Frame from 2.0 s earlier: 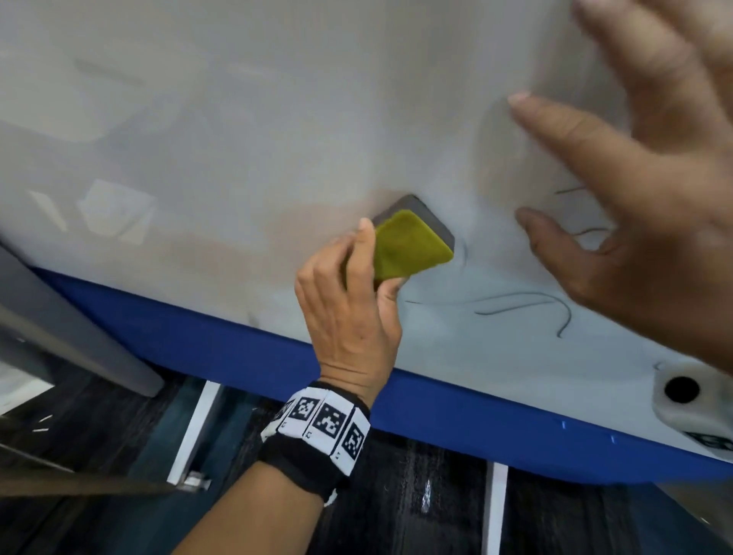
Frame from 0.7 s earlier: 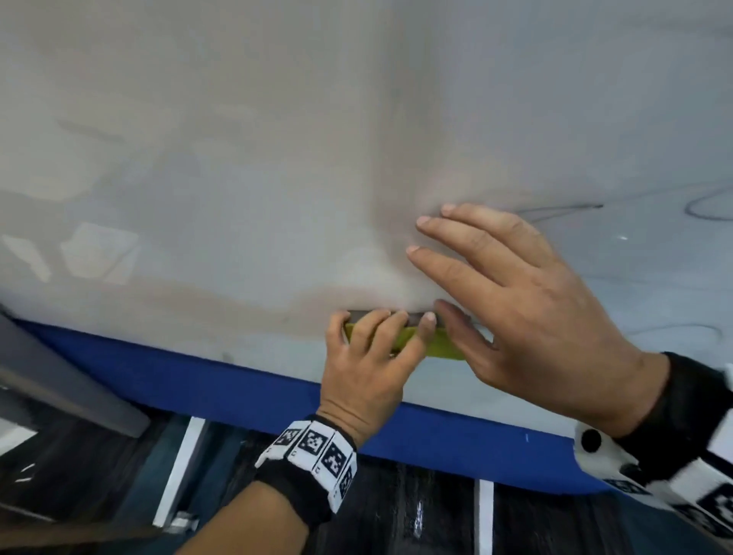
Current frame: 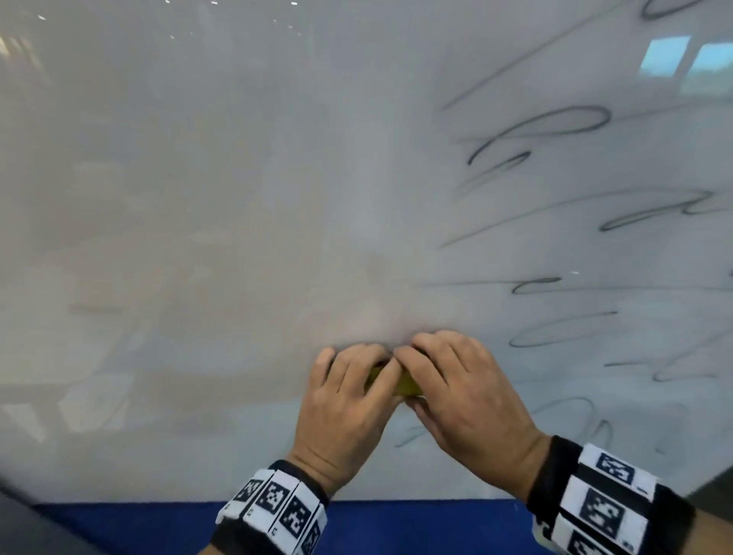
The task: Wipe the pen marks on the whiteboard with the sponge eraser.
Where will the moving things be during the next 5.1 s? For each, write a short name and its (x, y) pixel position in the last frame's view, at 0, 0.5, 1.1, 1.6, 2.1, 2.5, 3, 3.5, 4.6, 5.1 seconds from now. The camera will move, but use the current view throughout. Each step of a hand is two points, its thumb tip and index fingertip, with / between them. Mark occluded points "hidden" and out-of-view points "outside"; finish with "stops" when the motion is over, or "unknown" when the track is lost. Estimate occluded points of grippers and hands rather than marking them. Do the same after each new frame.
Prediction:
yellow-green sponge eraser: (392, 378) (402, 308) (455, 171) (471, 126) outside outside outside outside hidden hidden
left hand: (404, 380)/(393, 354) (328, 238)/(345, 182) (322, 248)/(361, 83) (330, 198)/(343, 22) (369, 72)/outside outside outside unknown
right hand: (414, 394)/(404, 348) (440, 317)/(426, 279) (483, 203)/(466, 122) (500, 161)/(485, 62) (527, 20)/outside outside outside outside unknown

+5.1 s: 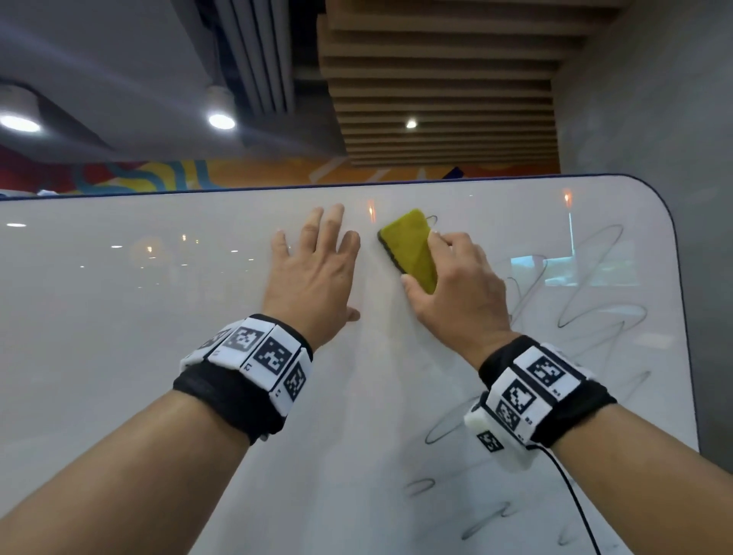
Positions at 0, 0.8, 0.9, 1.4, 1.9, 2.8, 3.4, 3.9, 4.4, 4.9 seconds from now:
yellow-green sponge eraser: (412, 251) (419, 246) (411, 244) (429, 248) (455, 284) (476, 313) (526, 268) (556, 267) (555, 284) (562, 284)
left hand: (359, 310)/(349, 231) (374, 310)/(372, 220) (376, 310)/(369, 221) (376, 307)/(360, 219) (379, 318)/(379, 234) (422, 322)/(441, 236) (444, 313)/(476, 237) (489, 305)/(511, 225) (499, 294)/(519, 227) (509, 298)/(527, 229)
right hand: (406, 277)/(429, 237) (413, 273)/(439, 233) (410, 268)/(431, 227) (419, 273)/(442, 236) (438, 305)/(473, 273) (481, 336)/(480, 305) (521, 295)/(527, 263) (551, 293)/(558, 262) (558, 309)/(559, 276) (568, 310)/(567, 279)

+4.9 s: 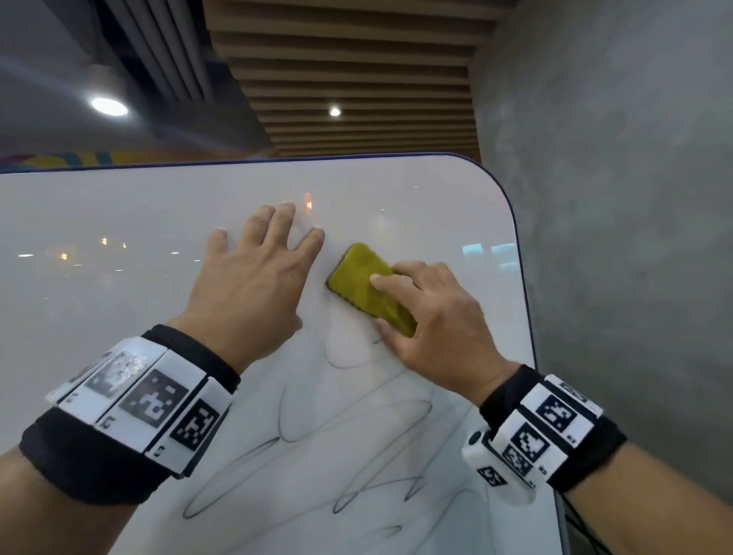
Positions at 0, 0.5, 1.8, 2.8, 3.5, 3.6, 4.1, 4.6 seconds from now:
yellow-green sponge eraser: (373, 288) (418, 269) (385, 306) (336, 339) (197, 482) (195, 488) (210, 446) (209, 480)
left hand: (306, 312)/(318, 223) (343, 302)/(359, 229) (259, 313)/(308, 267) (183, 373)/(231, 325) (118, 427)/(174, 373) (112, 436)/(169, 380) (54, 487)/(102, 406) (49, 520)/(87, 433)
right hand: (382, 321)/(379, 282) (415, 302)/(422, 265) (381, 336)/(391, 297) (328, 369)/(341, 331) (195, 511)/(202, 470) (197, 514)/(202, 476) (209, 485)/(216, 438) (208, 519)/(211, 475)

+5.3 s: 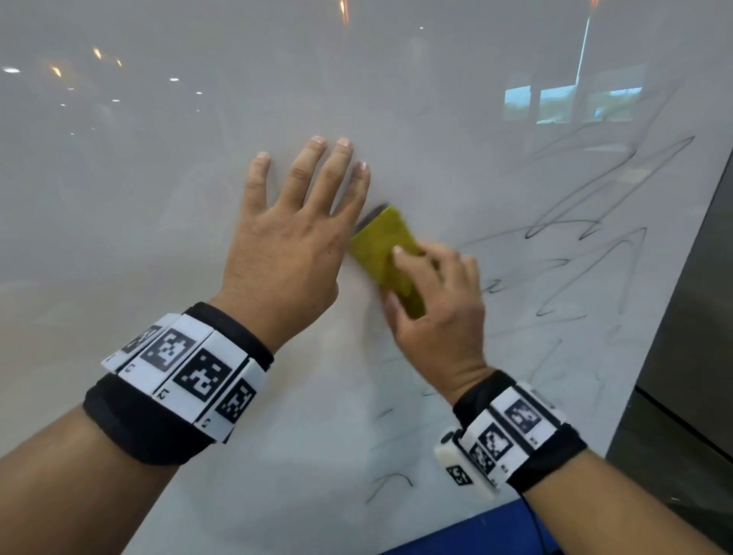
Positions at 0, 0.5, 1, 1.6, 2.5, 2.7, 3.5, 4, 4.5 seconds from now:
yellow-green sponge eraser: (393, 261) (387, 305) (423, 267) (514, 188) (631, 113) (583, 168) (631, 166) (633, 161) (648, 147)
left hand: (316, 249)/(347, 166) (315, 274)/(349, 199) (341, 271)/(354, 208) (414, 245)/(426, 161) (510, 191)/(548, 92) (512, 183)/(556, 80) (530, 171)/(578, 78) (542, 144)/(577, 92) (538, 152)/(576, 90)
right hand: (390, 289)/(396, 252) (386, 329)/(386, 299) (427, 292)/(426, 260) (506, 216)/(519, 180) (613, 145)/(637, 106) (591, 191)/(593, 156) (626, 197)/(640, 159) (635, 193)/(646, 156) (642, 179)/(660, 139)

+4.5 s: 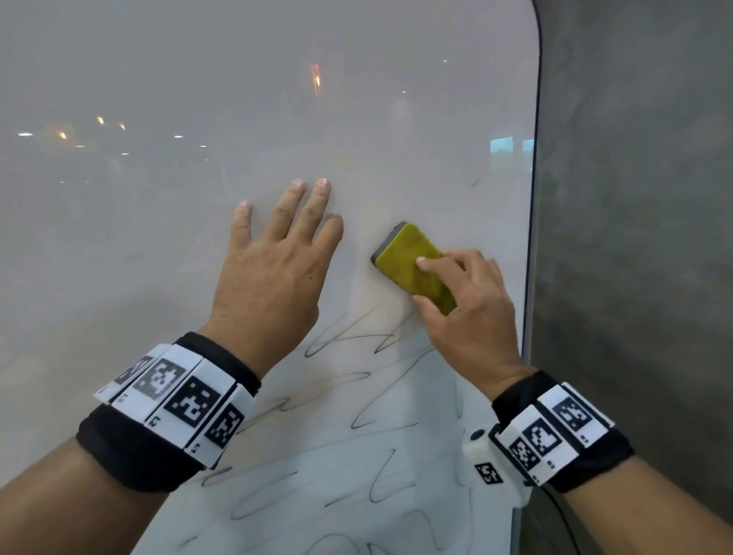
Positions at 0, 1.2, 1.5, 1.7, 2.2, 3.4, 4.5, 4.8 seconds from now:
yellow-green sponge eraser: (417, 268) (373, 282) (372, 272) (316, 307) (277, 341) (375, 294) (386, 332) (466, 298)
left hand: (292, 279)/(317, 224) (236, 313)/(271, 267) (210, 322)/(243, 275) (203, 333)/(226, 282) (194, 337)/(222, 284) (231, 342)/(242, 277) (241, 338)/(272, 262) (242, 342)/(274, 264)
right hand: (419, 297)/(423, 261) (363, 316)/(375, 283) (362, 306)/(380, 255) (313, 340)/(325, 285) (277, 375)/(285, 323) (370, 325)/(384, 280) (382, 357)/(394, 316) (453, 325)/(476, 285)

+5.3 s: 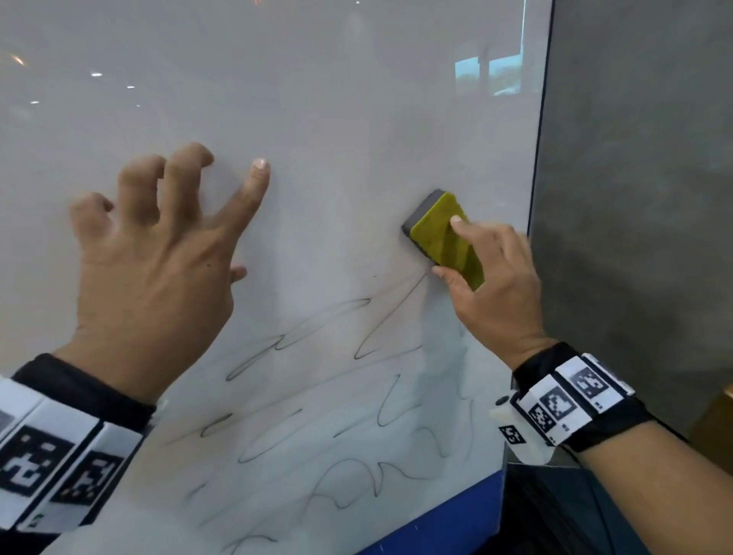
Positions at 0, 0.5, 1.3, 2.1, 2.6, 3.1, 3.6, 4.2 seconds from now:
yellow-green sponge eraser: (447, 239) (457, 244) (345, 304) (302, 327) (269, 341) (219, 401) (191, 425) (204, 480)
left hand: (222, 277)/(240, 174) (220, 270)/(243, 177) (214, 291)/(207, 207) (130, 375)/(131, 315) (103, 398)/(107, 341) (88, 424)/(92, 372) (41, 461)/(78, 404) (69, 494)/(89, 431)
right hand: (442, 267)/(461, 220) (445, 272)/(470, 228) (330, 329)/(358, 288) (284, 352)/(312, 314) (251, 366)/(276, 330) (204, 428)/(223, 390) (206, 447)/(184, 421) (226, 478)/(194, 475)

